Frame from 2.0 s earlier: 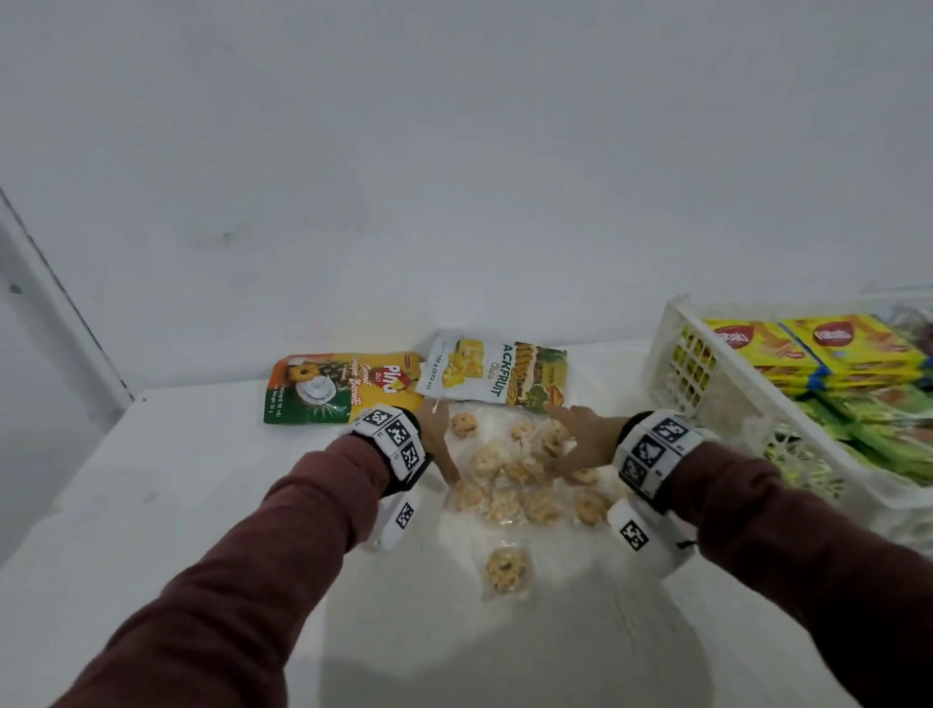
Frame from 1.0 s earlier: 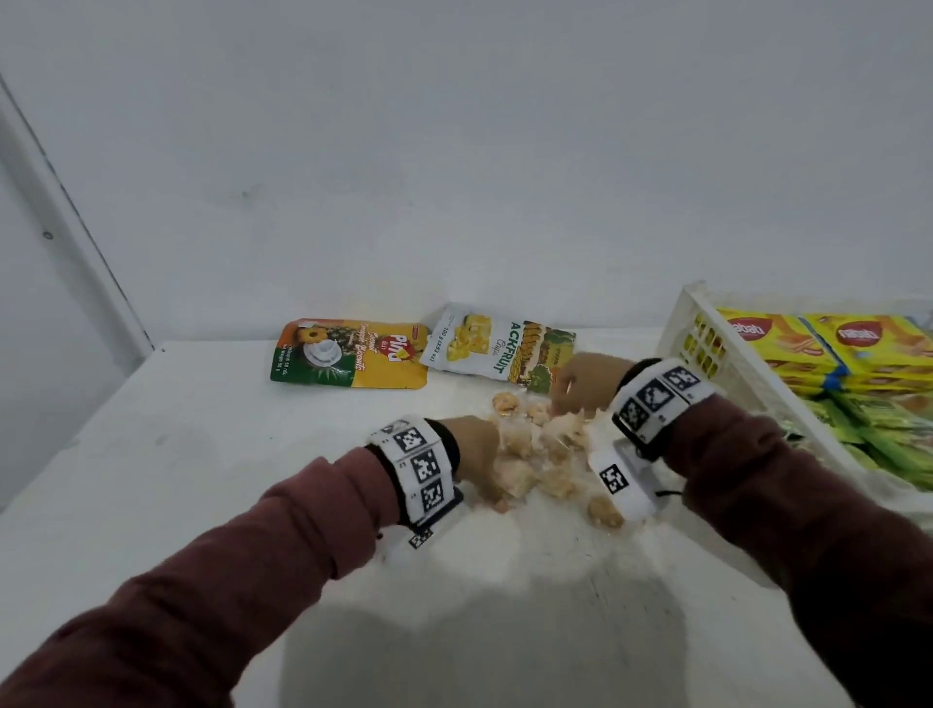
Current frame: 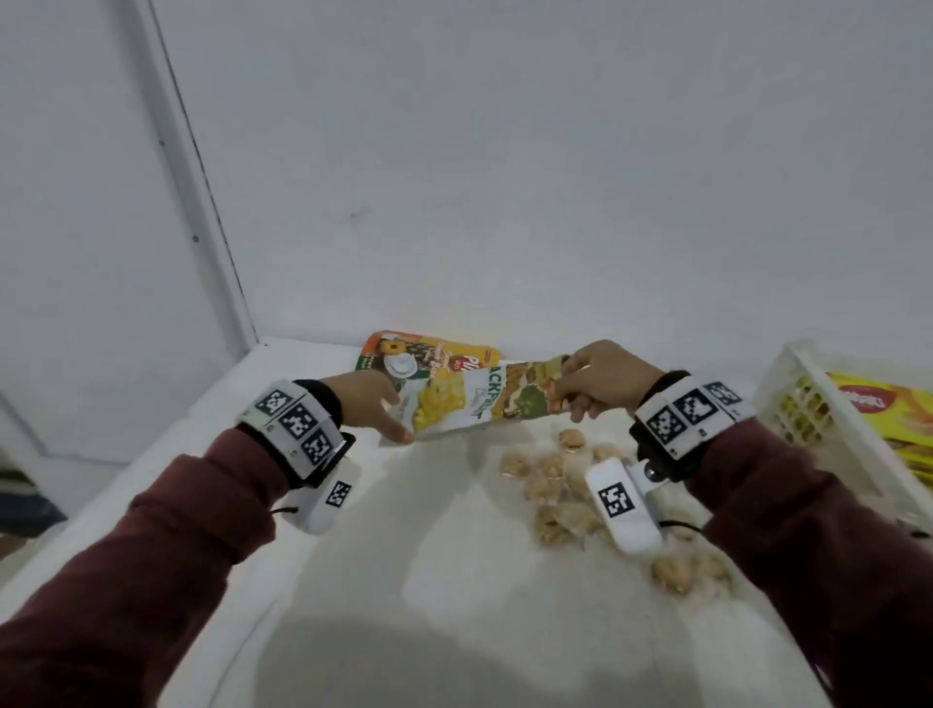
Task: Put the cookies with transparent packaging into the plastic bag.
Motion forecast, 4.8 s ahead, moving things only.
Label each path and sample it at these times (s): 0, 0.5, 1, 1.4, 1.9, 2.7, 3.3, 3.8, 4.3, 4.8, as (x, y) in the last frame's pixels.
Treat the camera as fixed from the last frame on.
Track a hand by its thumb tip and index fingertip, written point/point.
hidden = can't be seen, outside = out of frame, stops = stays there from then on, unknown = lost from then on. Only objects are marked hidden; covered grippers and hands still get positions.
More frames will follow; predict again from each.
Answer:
jackfruit chips pouch: (478, 394) (359, 472) (298, 461) (250, 389) (308, 446) (345, 476) (266, 465) stops
clear plastic bag: hidden hidden (365, 463) (417, 425) (407, 488) (440, 499) (449, 434) (460, 449) (503, 465) (507, 455)
left hand: (413, 433)/(406, 391) (341, 526)/(389, 390) (292, 504)/(339, 373) (226, 435)/(270, 321) (272, 486)/(335, 377) (302, 518)/(382, 439) (385, 448)/(402, 405) (420, 420)/(437, 428) (463, 451)/(508, 416) (476, 432)/(484, 417)
right hand: (548, 397)/(565, 397) (419, 459)/(390, 454) (365, 466)/(359, 469) (465, 418)/(471, 437) (457, 470)/(469, 452) (460, 459)/(460, 467) (493, 415)/(495, 417) (481, 458)/(512, 431) (513, 467)/(508, 419) (548, 558)/(539, 512)

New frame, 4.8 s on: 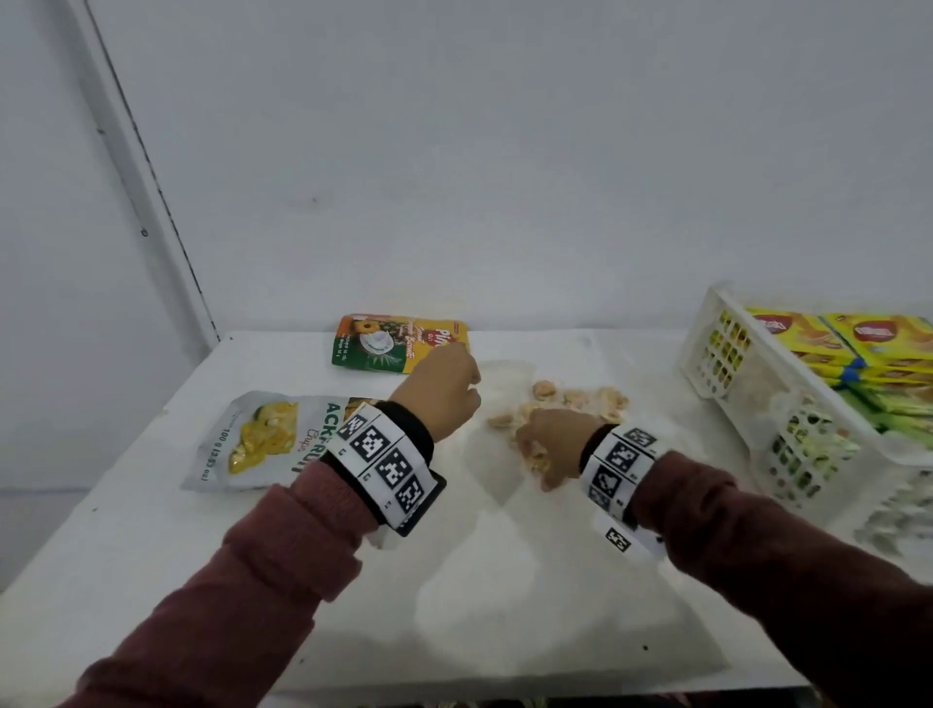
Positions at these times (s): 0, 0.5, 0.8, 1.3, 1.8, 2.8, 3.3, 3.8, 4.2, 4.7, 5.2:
clear plastic bag: (499, 397) (510, 387) (517, 388) (508, 379) (497, 373) (495, 390) (498, 405) (487, 405) (478, 400) (481, 401) (486, 401)
cookie in clear wrapper: hidden (557, 404) (521, 352) hidden hidden hidden hidden hidden hidden hidden hidden
cookie in clear wrapper: hidden hidden hidden hidden hidden (537, 324) (520, 316) hidden hidden hidden hidden
left hand: (470, 380)/(474, 368) (488, 383)/(487, 358) (504, 375)/(498, 351) (486, 372)/(492, 348) (474, 362)/(478, 342) (476, 363)/(478, 340) (488, 375)/(491, 347) (473, 379)/(472, 351) (460, 378)/(458, 350) (463, 376)/(464, 349) (470, 377)/(473, 351)
right hand: (541, 484)/(527, 450) (561, 401)/(554, 400) (528, 339)/(519, 336) (556, 393)/(547, 385) (534, 394)/(531, 408) (505, 333)/(499, 328) (518, 300)/(498, 295) (514, 314)/(505, 315) (510, 435)/(496, 407) (537, 352)/(541, 375) (554, 396)/(553, 392)

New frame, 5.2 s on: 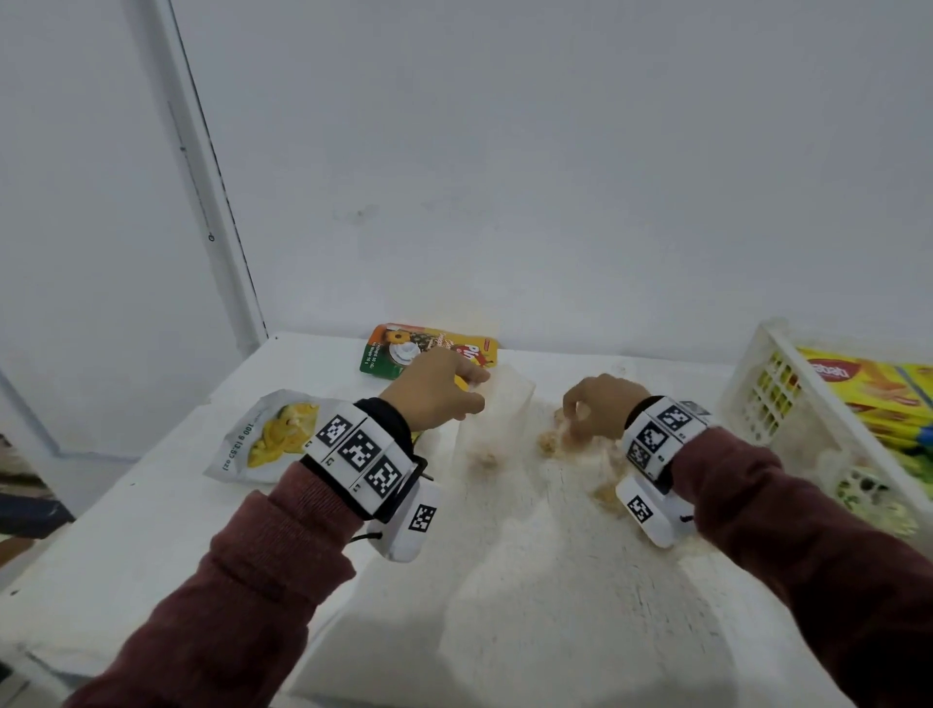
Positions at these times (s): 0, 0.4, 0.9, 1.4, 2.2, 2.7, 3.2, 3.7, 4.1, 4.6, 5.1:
clear plastic bag: (493, 423) (496, 432) (493, 432) (488, 440) (522, 399) (530, 384) (526, 396) (522, 401) (522, 412) (525, 401) (528, 393)
cookie in clear wrapper: hidden (541, 353) (524, 364) hidden hidden hidden hidden hidden hidden hidden hidden
left hand: (477, 398)/(485, 371) (482, 397)/(488, 375) (483, 402)/(492, 372) (481, 399)/(494, 371) (533, 414)/(535, 408) (540, 449)/(540, 389) (522, 386)/(531, 383) (533, 429)/(512, 392) (522, 420)/(514, 398) (531, 432)/(523, 395) (535, 452)/(518, 415)
right hand: (570, 426)/(570, 421) (499, 363)/(513, 359) (517, 335)/(497, 341) (488, 393)/(484, 389) (532, 371)/(546, 354) (548, 334)/(542, 333) (531, 349)/(533, 352) (533, 345)/(524, 346) (518, 362)/(525, 358) (524, 353)/(536, 357) (521, 359)/(533, 352)

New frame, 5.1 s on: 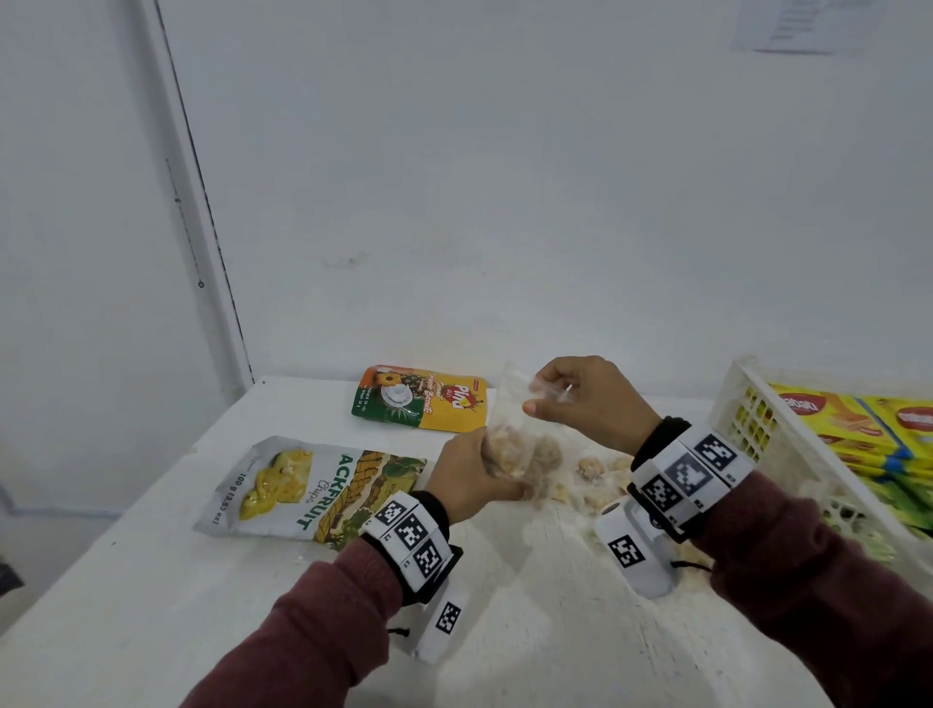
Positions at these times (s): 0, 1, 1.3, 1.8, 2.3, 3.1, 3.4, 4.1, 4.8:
clear plastic bag: (526, 435) (533, 449) (497, 477) (489, 486) (485, 477) (644, 593) (772, 636) (754, 593) hidden
left hand: (534, 493)/(516, 456) (514, 418)/(518, 413) (506, 409)/(510, 423) (503, 408)/(502, 421) (512, 415)/(509, 416) (642, 482)/(644, 498) (720, 547)/(712, 571) (689, 528)/(682, 512) (514, 457)/(507, 433)
right hand: (520, 402)/(531, 395) (524, 411)/(525, 412) (517, 409)/(519, 416) (512, 415)/(515, 423) (534, 425)/(537, 434) (732, 517)/(734, 537) (792, 549)/(798, 556) (735, 606)/(731, 566) (581, 515)/(555, 471)

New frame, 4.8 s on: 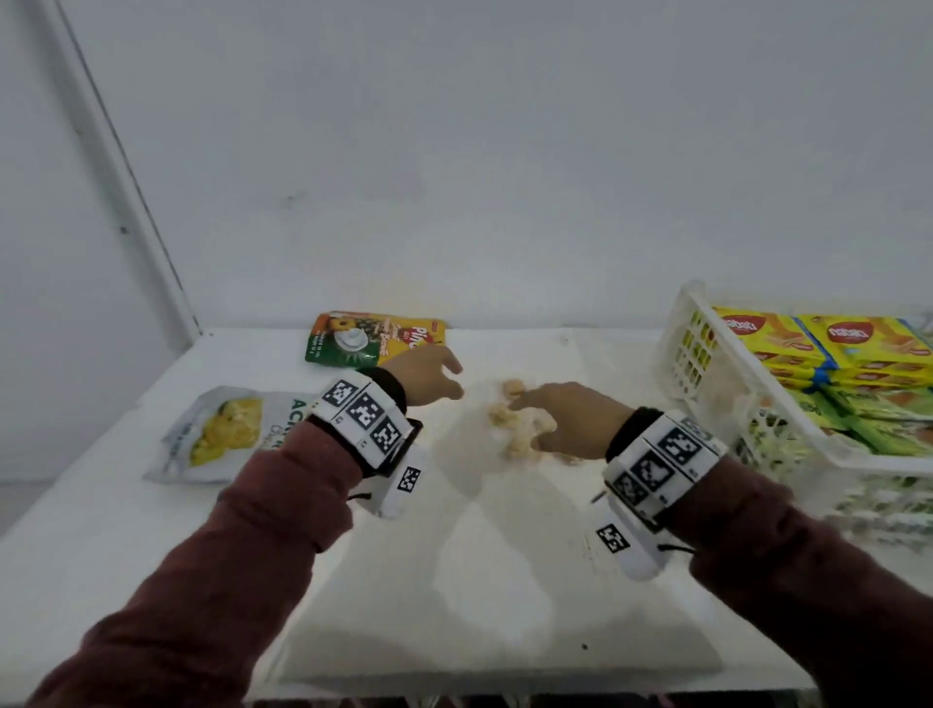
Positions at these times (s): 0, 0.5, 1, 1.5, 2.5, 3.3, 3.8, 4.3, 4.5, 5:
jackfruit chips pouch: (245, 434) (265, 421) (244, 421) (230, 425) stops
clear plastic bag: hidden (378, 473) (349, 414) (425, 365) (484, 363) (445, 352) (454, 353) (462, 355) stops
cookie in clear wrapper: hidden hidden hidden hidden hidden (499, 418) (455, 306) (467, 343) (440, 389) (452, 391)
cookie in clear wrapper: hidden hidden hidden hidden hidden hidden (509, 379) (509, 379) (509, 379) (504, 360)
left hand: (462, 389)/(458, 367) (332, 480)/(328, 449) (314, 464)/(322, 452) (395, 335)/(381, 318) (451, 324)/(477, 334) (421, 355)/(440, 319) (439, 346)/(446, 316) (454, 338)/(467, 303) (451, 333)/(468, 305) (443, 322)/(470, 310)
right hand: (528, 438)/(505, 400) (389, 466)/(372, 467) (370, 360)/(357, 362) (443, 353)/(437, 309) (516, 339)/(507, 306) (491, 431)/(490, 404) (464, 306)/(458, 293) (474, 314)/(449, 303) (511, 313)/(497, 307) (514, 382)/(498, 368)

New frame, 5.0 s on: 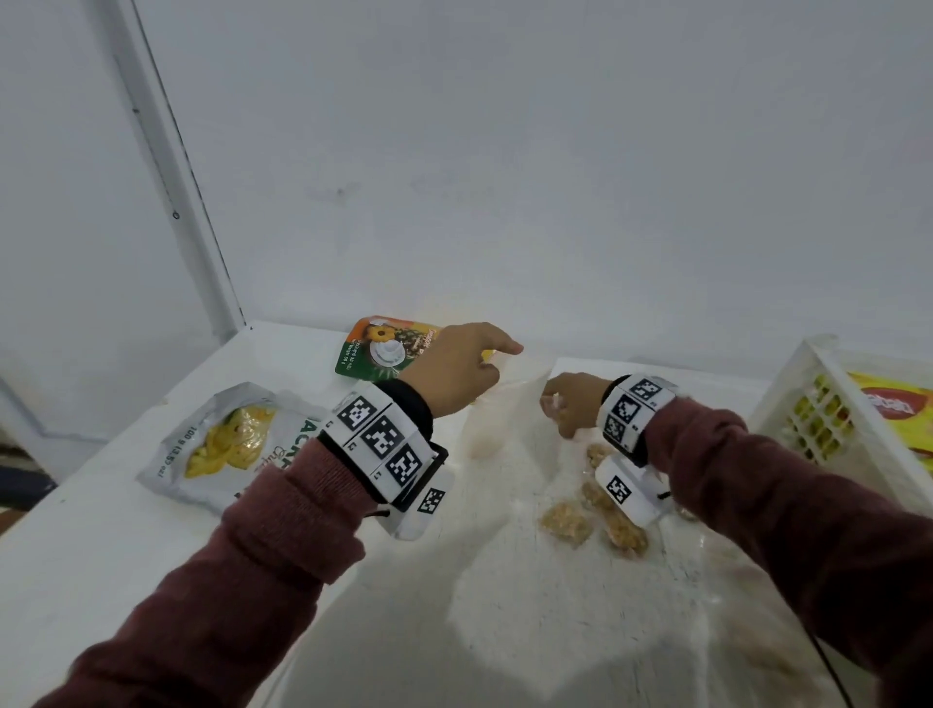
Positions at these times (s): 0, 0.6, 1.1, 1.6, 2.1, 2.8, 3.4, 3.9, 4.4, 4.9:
clear plastic bag: (506, 409) (517, 408) (523, 425) (520, 431) (516, 445) (512, 431) (512, 432) (516, 436) (508, 434) (504, 436)
cookie in clear wrapper: (485, 445) (504, 446) (515, 464) hidden hidden hidden hidden hidden hidden hidden
cookie in clear wrapper: (555, 407) (593, 416) (515, 364) hidden hidden hidden hidden hidden hidden hidden
cookie in clear wrapper: (596, 455) (597, 450) (558, 341) (542, 340) (541, 411) hidden hidden hidden hidden hidden
cookie in clear wrapper: (566, 521) (566, 521) (566, 521) (566, 521) (566, 521) (559, 517) hidden hidden (548, 334) hidden
cookie in clear wrapper: (595, 493) (595, 493) (595, 493) (595, 493) (595, 493) (595, 493) (595, 493) (596, 491) (593, 334) hidden
left hand: (484, 359)/(520, 347) (487, 363)/(506, 351) (498, 374)/(509, 358) (507, 385)/(524, 357) (516, 390)/(535, 362) (483, 367)/(512, 362) (490, 380)/(516, 364) (499, 393)/(526, 365) (491, 386)/(510, 370) (503, 387)/(521, 368)
right hand: (565, 431)/(548, 408) (589, 445)/(597, 422) (515, 355)/(533, 343) (555, 319)/(547, 317) (544, 389)/(526, 378) (552, 559)/(551, 503) (598, 470)/(587, 448) (596, 501)/(585, 463) (543, 342)/(557, 306) (524, 385)/(518, 346)

